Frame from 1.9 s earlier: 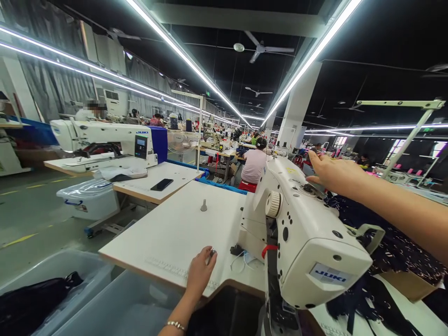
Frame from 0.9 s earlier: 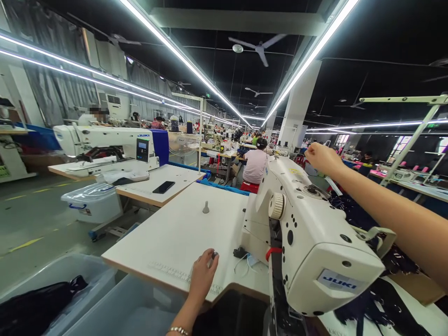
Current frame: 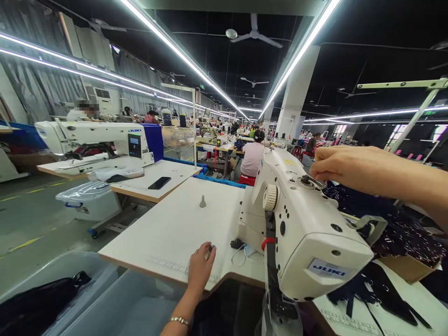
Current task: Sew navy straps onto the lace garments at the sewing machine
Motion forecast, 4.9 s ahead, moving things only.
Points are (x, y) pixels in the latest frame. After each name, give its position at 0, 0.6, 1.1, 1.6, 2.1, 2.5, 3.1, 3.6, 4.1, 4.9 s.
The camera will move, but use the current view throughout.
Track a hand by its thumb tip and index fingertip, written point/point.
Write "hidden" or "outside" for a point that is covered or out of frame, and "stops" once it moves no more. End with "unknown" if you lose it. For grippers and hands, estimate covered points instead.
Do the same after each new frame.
small metal bobbin case: (209, 248) (209, 250) (208, 248) (207, 246) (206, 248) (236, 276) outside outside outside outside
left hand: (214, 249)/(212, 245) (214, 249)/(211, 245) (214, 250)/(211, 246) (211, 248)/(206, 240) (211, 248)/(210, 244) outside/(290, 333) outside outside outside outside
right hand: (312, 173)/(318, 182) (311, 171)/(306, 179) (320, 176)/(315, 184) (326, 179)/(328, 186) (350, 180)/(332, 180) (364, 294)/(337, 285) outside outside outside outside/(359, 327)

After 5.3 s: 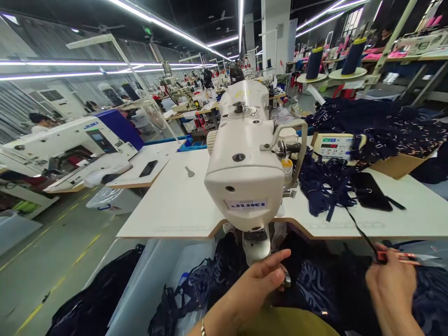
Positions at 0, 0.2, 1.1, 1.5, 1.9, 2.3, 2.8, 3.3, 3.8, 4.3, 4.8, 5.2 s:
small metal bobbin case: (286, 278) (295, 276) (295, 280) (292, 279) (292, 276) (291, 279) (286, 280) (288, 280) (290, 281) (285, 282) hidden hidden
orange-handled scissors: (398, 257) (410, 255) (372, 226) (360, 218) stops
left hand: (287, 274)/(290, 253) (297, 274)/(294, 247) (302, 279)/(299, 254) (295, 277)/(294, 254) (298, 283)/(289, 270) (291, 278)/(289, 275) (279, 265)/(287, 277) (281, 267)/(288, 279) (285, 270)/(290, 280) (296, 291)/(296, 274) (246, 255)/(250, 250) (245, 246)/(250, 240)
right hand: (383, 237)/(384, 245) (381, 253)/(382, 259) (316, 250)/(322, 250) (327, 232)/(327, 233) (291, 267)/(294, 281) (292, 269)/(297, 284) (290, 279)/(296, 298) (291, 279)/(296, 298) (293, 277)/(301, 296) (295, 274)/(300, 287) (296, 209)/(293, 211) (283, 205)/(279, 206)

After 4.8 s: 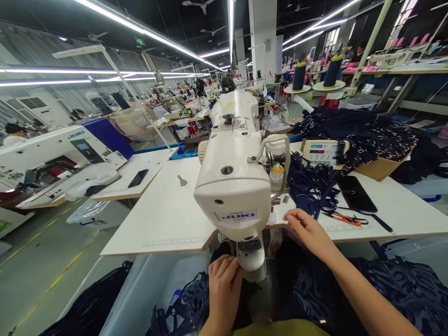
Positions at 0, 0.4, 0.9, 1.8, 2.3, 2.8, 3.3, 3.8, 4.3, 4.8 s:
plastic oil bottle with yellow cap: (277, 177) (277, 177) (279, 175) (321, 261) outside outside outside (275, 332) outside outside
left hand: (241, 266)/(245, 261) (240, 257)/(245, 250) (235, 246)/(235, 235) (248, 254)/(238, 230) (231, 292)/(234, 282) (237, 311)/(236, 300) (238, 313)/(237, 303) unknown
right hand: (289, 215)/(285, 217) (277, 211)/(273, 213) (273, 178)/(276, 171) (318, 258)/(311, 236) outside/(283, 303) outside/(274, 309) outside/(272, 311) (278, 317)/(277, 293) (267, 314)/(263, 302) (280, 303)/(267, 304)

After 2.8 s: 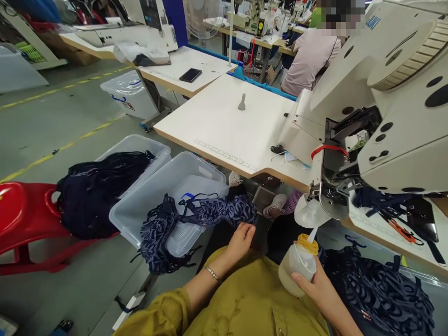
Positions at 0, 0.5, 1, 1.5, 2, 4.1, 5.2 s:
plastic oil bottle with yellow cap: (298, 265) (297, 267) (316, 263) (319, 263) (332, 269) (382, 146) hidden
right hand: (292, 270)/(297, 247) (293, 268)/(294, 247) (323, 255)/(307, 239) (333, 250)/(308, 239) (347, 249)/(313, 242) (372, 149)/(378, 142) (363, 244)/(363, 222)

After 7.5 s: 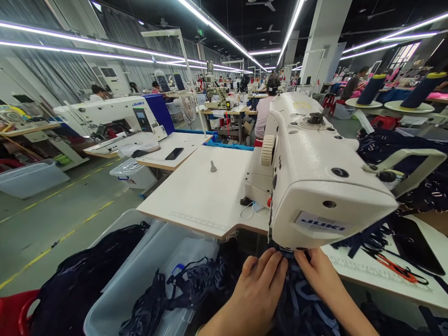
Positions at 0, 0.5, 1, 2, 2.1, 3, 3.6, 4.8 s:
navy lace garment with straps: (300, 299) (292, 275) (302, 285) (305, 307) (300, 306) (302, 314) (303, 320) (307, 296)
left hand: (282, 296)/(285, 263) (278, 276)/(280, 260) (285, 284)/(287, 263) (289, 297)/(299, 281) (286, 294)/(296, 279) (290, 287)/(295, 283) (291, 289)/(294, 281) (294, 279)/(293, 257)
right hand: (296, 248)/(297, 254) (291, 246)/(290, 247) (313, 249)/(308, 250) (296, 249)/(298, 254) (292, 254)/(297, 261) (305, 292)/(309, 300) (298, 277)/(296, 272) (290, 238)/(289, 234)

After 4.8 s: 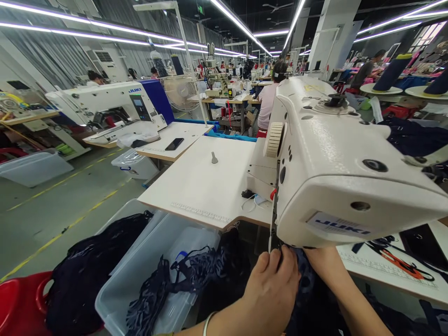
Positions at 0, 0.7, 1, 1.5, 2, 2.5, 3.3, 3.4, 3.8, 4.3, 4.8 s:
navy lace garment with straps: (309, 291) (314, 291) (314, 292) (311, 291) (312, 291) (314, 294) (313, 291) (313, 291) (305, 286) stops
right hand: (294, 232)/(292, 228) (291, 230)/(290, 231) (292, 227)/(287, 225) (293, 229)/(285, 228) (295, 231)/(287, 224) (294, 230)/(289, 227) (295, 228)/(287, 220) (295, 228)/(286, 220) (293, 230)/(285, 226) (294, 231)/(289, 219) (298, 233)/(295, 233)

